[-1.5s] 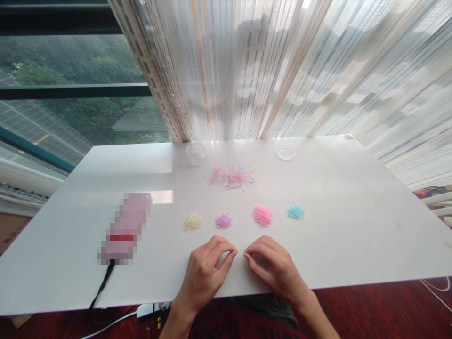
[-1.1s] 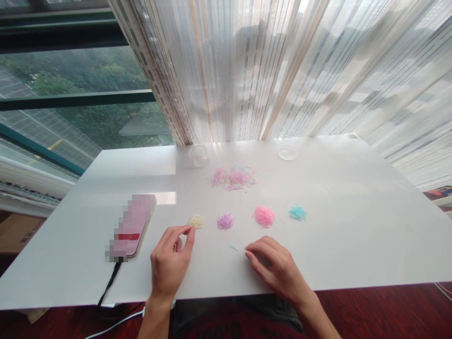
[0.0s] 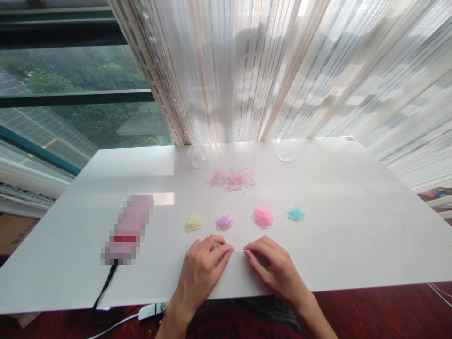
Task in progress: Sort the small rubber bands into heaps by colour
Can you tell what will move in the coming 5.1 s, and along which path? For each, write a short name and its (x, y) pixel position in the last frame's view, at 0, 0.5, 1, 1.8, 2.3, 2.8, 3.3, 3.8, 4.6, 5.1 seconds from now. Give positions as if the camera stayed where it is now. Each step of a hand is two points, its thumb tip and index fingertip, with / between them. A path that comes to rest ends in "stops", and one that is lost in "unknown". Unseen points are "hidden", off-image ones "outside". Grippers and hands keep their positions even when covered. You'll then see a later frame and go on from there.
left hand: (228, 248)/(232, 250) (235, 250)/(239, 254) (236, 252)/(240, 253) (235, 254)/(238, 257) (238, 253)/(240, 255) (237, 253)/(239, 256) (238, 253)/(239, 253) (238, 252)/(239, 256) stops

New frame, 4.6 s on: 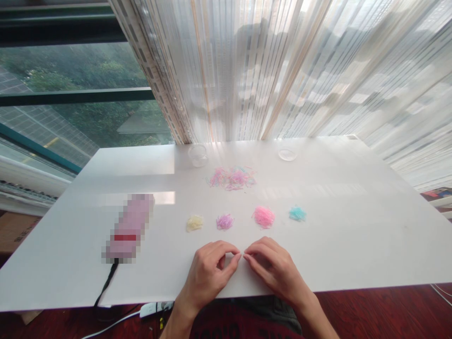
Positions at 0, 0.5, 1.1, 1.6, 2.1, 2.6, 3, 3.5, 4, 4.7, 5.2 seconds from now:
light blue rubber band: (242, 254) (243, 253) (244, 251) (242, 251) (242, 250) (249, 245) (306, 211) hidden hidden hidden hidden
light blue rubber band: hidden hidden hidden hidden hidden hidden hidden hidden hidden (208, 176) (223, 201)
left hand: (238, 254)/(238, 259) (237, 253)/(237, 258) (236, 252)/(238, 257) (235, 252)/(238, 255) (234, 251)/(237, 254) (234, 249)/(236, 245) (234, 248)/(237, 251) (235, 248)/(238, 254) (223, 243)/(227, 248) (205, 177)/(207, 181) (217, 202)/(219, 203)
right hand: (249, 254)/(245, 257) (250, 253)/(247, 257) (252, 252)/(248, 256) (249, 252)/(245, 255) (248, 250)/(245, 255) (256, 247)/(252, 252) (311, 214)/(307, 216) (304, 214)/(302, 207) (298, 217)/(297, 204) (306, 213)/(302, 208) (291, 225)/(286, 218)

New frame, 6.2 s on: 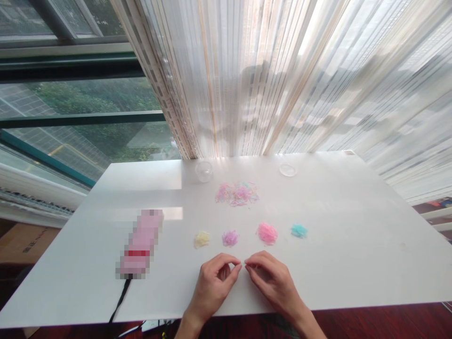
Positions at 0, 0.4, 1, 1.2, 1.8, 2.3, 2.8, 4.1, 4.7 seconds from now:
light blue rubber band: (243, 264) (243, 264) (244, 263) (244, 264) (244, 265) (244, 266) (245, 266) (245, 267) (279, 248)
right hand: (251, 265)/(246, 266) (251, 266)/(245, 265) (250, 264)/(245, 265) (250, 265)/(245, 267) (250, 265)/(245, 267) (250, 265)/(247, 270) (252, 265)/(249, 271) (250, 267)/(252, 272) (283, 249)/(281, 251)

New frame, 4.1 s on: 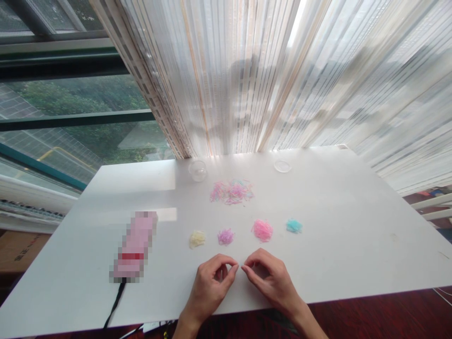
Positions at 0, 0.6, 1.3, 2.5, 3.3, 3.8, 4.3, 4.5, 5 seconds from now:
light blue rubber band: (240, 266) (274, 244) (293, 218) (293, 217) hidden hidden hidden hidden hidden
left hand: (236, 265)/(237, 269) (234, 265)/(236, 259) (233, 263)/(237, 266) (234, 264)/(237, 267) (234, 263)/(237, 267) (233, 264)/(237, 268) (236, 268)/(239, 273) (233, 269)/(236, 274) (219, 203)/(222, 198)
right hand: (245, 265)/(247, 270) (277, 246)/(276, 247) (296, 217)/(293, 220) (297, 216)/(294, 220) (291, 218)/(286, 215) (289, 226)/(284, 219) (289, 227)/(284, 222) (290, 226)/(284, 223) (286, 244)/(279, 241)

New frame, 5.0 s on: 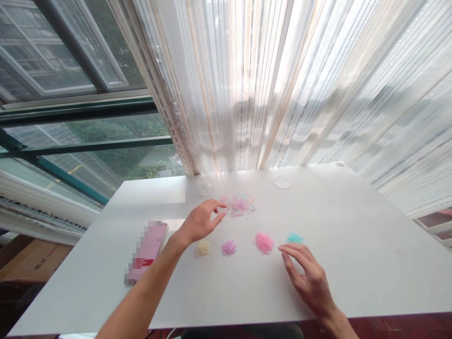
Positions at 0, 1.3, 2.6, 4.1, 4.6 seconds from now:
small bunch of pink and purple rubber bands: hidden (236, 197) (250, 241) (239, 273) (239, 272)
left hand: (223, 213)/(227, 209) (235, 196)/(235, 197) (245, 240)/(251, 241) (226, 277)/(234, 273) (229, 277)/(234, 276)
right hand: (285, 254)/(278, 250) (273, 257)/(267, 256) (269, 262)/(265, 260) (257, 275)/(248, 274) (246, 280)/(244, 283)

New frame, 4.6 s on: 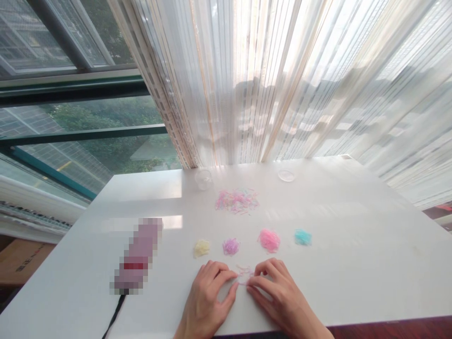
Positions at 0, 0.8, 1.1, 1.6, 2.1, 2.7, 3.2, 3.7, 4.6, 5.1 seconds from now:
pink rubber band: (244, 284) (248, 292) (246, 289) (247, 286) (247, 287) (249, 293) (249, 290) (248, 290) (251, 289) (278, 241)
left hand: (231, 280)/(237, 280) (242, 294)/(250, 279) (242, 290)/(247, 290) (240, 290)/(245, 294) (241, 290)/(244, 292) (245, 295)/(251, 291) (244, 292)/(249, 290) (244, 291)/(248, 294) (241, 287)/(244, 295) (239, 287)/(242, 288)
right hand: (251, 284)/(248, 287) (252, 294)/(250, 304) (251, 292)/(250, 300) (254, 287)/(248, 282) (254, 287)/(251, 292) (253, 291)/(250, 295) (253, 291)/(249, 294) (254, 290)/(250, 294) (256, 288)/(255, 296) (279, 243)/(280, 245)

